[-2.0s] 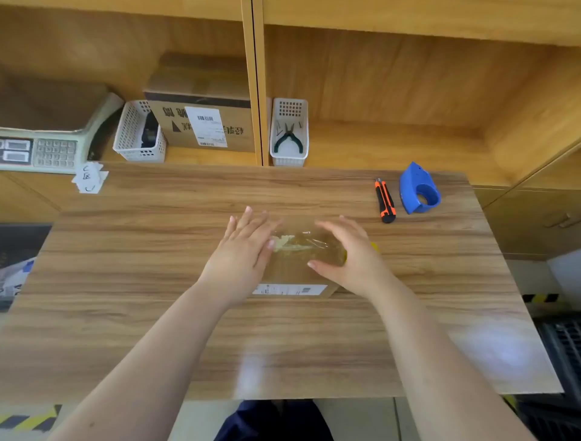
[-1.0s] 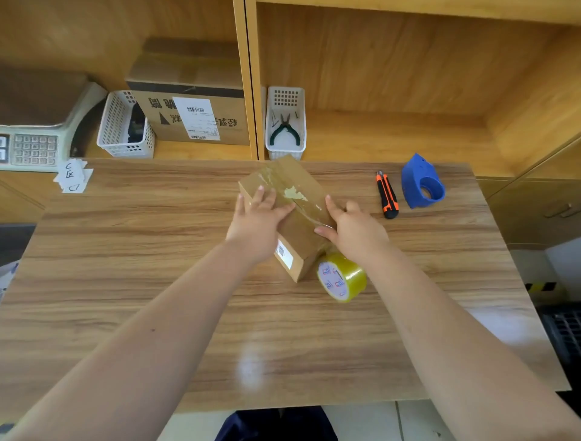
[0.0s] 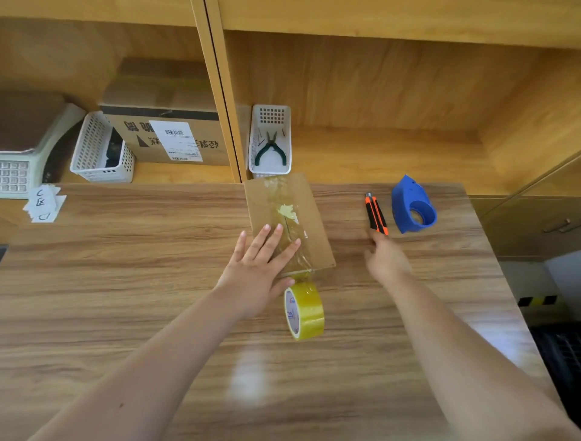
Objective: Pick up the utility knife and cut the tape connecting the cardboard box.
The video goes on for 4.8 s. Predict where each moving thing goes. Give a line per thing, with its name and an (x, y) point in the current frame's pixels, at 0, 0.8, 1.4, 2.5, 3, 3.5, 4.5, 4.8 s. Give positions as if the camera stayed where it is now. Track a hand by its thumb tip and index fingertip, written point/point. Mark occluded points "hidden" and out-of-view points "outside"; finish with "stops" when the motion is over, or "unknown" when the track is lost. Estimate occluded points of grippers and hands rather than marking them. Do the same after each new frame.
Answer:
yellowish clear tape roll: (304, 310) (304, 310) (304, 310) (297, 307) (298, 325) (300, 340) (267, 350) (266, 350)
orange and black utility knife: (376, 215) (375, 212) (359, 245) (369, 312) (367, 304) (344, 317) (341, 359) (334, 365)
left hand: (294, 276)/(296, 235) (290, 271)/(294, 235) (290, 271)/(296, 234) (302, 314)/(295, 320) (299, 347)/(302, 324) (303, 354)/(303, 333) (271, 364)/(271, 355) (266, 373)/(284, 351)
right hand: (369, 247)/(371, 229) (375, 234)/(381, 219) (355, 256)/(353, 253) (375, 301)/(353, 311) (371, 299)/(371, 300) (349, 310)/(371, 306) (347, 346)/(355, 347) (343, 350)/(348, 356)

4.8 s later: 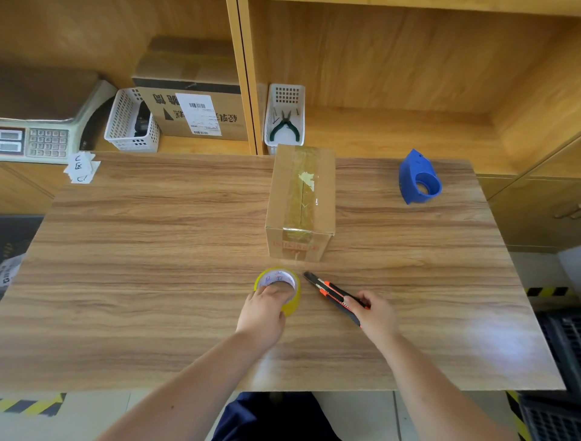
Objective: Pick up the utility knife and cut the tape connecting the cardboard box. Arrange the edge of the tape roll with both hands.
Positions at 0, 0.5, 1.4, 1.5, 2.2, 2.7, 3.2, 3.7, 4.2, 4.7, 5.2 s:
yellowish clear tape roll: (277, 290) (278, 291) (278, 292) (278, 292) (278, 292) (278, 292) (278, 292) (277, 289) (289, 288) (301, 285) (312, 277)
orange and black utility knife: (337, 296) (333, 305) (337, 318) stops
left hand: (276, 311)/(292, 295) (269, 316)/(289, 298) (304, 241)/(297, 198) (303, 243)/(298, 204) (294, 242)/(291, 214) (289, 276)/(291, 247) (297, 312)/(297, 281) (299, 311)/(299, 274) (293, 302)/(292, 266) (299, 302)/(300, 253) (320, 305)/(306, 243)
right hand: (346, 299)/(351, 304) (340, 306)/(347, 315) (305, 238)/(309, 206) (305, 238)/(308, 210) (308, 236)/(304, 208) (321, 269)/(330, 241) (300, 316)/(306, 278) (292, 311)/(300, 272) (294, 299)/(297, 272) (307, 270)/(305, 265) (309, 244)/(308, 250)

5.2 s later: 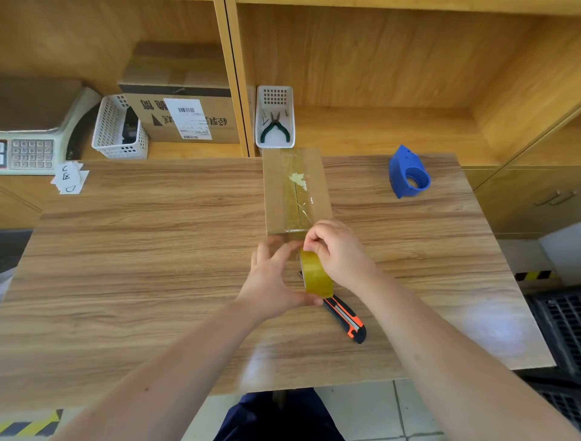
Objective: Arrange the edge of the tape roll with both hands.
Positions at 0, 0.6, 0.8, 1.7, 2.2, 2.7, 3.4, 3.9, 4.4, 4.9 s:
yellowish clear tape roll: (316, 274) (305, 296) (297, 295) (301, 300) (295, 287) (297, 283) (308, 274) (313, 283) (314, 281) (294, 279)
left hand: (323, 300)/(306, 241) (315, 273)/(303, 273) (310, 274)/(288, 266) (299, 248)/(305, 254) (290, 229)/(301, 240) (292, 226)/(303, 240) (309, 229)/(311, 236) (318, 240)/(313, 234) (307, 248)/(304, 252) (309, 280)/(296, 237)
right hand: (309, 241)/(309, 248) (316, 224)/(311, 232) (313, 235)/(308, 240) (305, 239)/(298, 217) (308, 245)/(317, 234) (310, 241)/(306, 229) (318, 230)/(314, 225) (321, 237)/(321, 231) (316, 246)/(314, 246) (303, 241)/(295, 242)

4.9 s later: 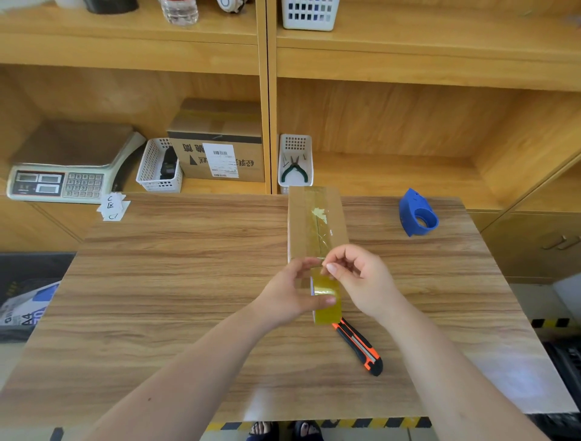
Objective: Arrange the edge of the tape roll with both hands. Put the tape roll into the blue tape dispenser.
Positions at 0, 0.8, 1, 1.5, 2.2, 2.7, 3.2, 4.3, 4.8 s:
yellowish clear tape roll: (326, 297) (322, 292) (318, 294) (311, 296) (307, 292) (299, 282) (308, 256) (385, 225) (427, 214)
left hand: (335, 303)/(322, 264) (335, 301)/(314, 242) (333, 303)/(318, 247) (328, 313)/(316, 267) (320, 321)/(302, 237) (312, 316)/(300, 216) (315, 295)/(289, 213) (395, 253)/(366, 199) (440, 238)/(404, 201)
right hand: (330, 266)/(324, 266) (328, 246)/(323, 244) (321, 255)/(318, 254) (314, 267)/(307, 268) (307, 259)/(307, 268) (305, 301)/(303, 260) (313, 289)/(328, 244) (386, 254)/(407, 217) (427, 236)/(450, 202)

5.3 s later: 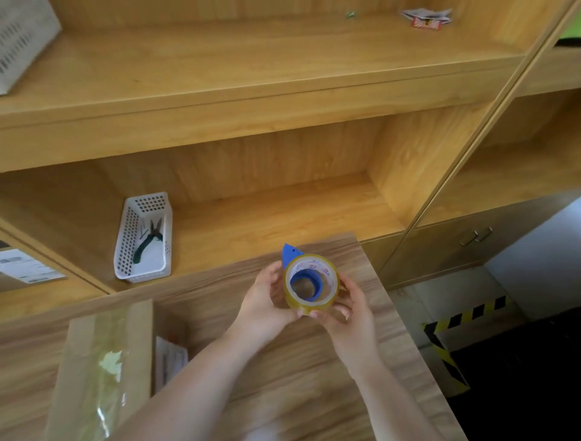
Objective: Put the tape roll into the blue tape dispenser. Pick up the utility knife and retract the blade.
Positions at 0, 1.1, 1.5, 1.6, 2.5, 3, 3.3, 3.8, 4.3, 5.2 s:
yellowish clear tape roll: (311, 283) (343, 263) stops
left hand: (303, 316)/(285, 265) (328, 238)/(328, 243) (337, 240)/(331, 247) (336, 240)/(330, 246) (314, 255)/(316, 246) (295, 269)/(298, 255) (275, 288)/(280, 271) (240, 338)/(246, 314) (182, 409)/(194, 378) outside
right hand: (310, 316)/(333, 275) (343, 278)/(360, 257) (342, 282)/(356, 263) (343, 283)/(356, 263) (344, 281)/(355, 262) (322, 290)/(333, 270) (306, 307)/(316, 283) (268, 352)/(278, 324) (217, 414)/(224, 385) outside

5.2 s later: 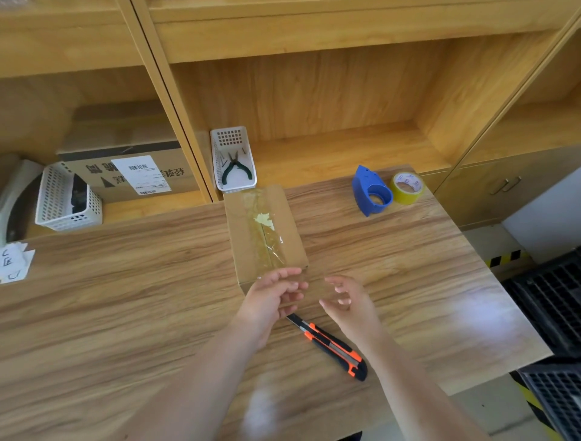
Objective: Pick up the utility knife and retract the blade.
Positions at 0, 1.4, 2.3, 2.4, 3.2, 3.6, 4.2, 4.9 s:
orange and black utility knife: (330, 346) (320, 338) (319, 331) (319, 329) (336, 320) (338, 299) (350, 267) (363, 252)
left hand: (295, 287)/(302, 273) (288, 338)/(290, 322) (308, 326)/(308, 323) (311, 328)/(312, 325) (325, 306)/(326, 305) (326, 278)/(327, 278) (332, 245)/(337, 244) (344, 228)/(346, 230)
right hand: (322, 301)/(324, 280) (327, 357)/(331, 336) (323, 347)/(321, 327) (321, 342)/(321, 336) (330, 307)/(322, 334) (335, 291)/(326, 307) (346, 265)/(336, 270) (360, 260)/(352, 249)

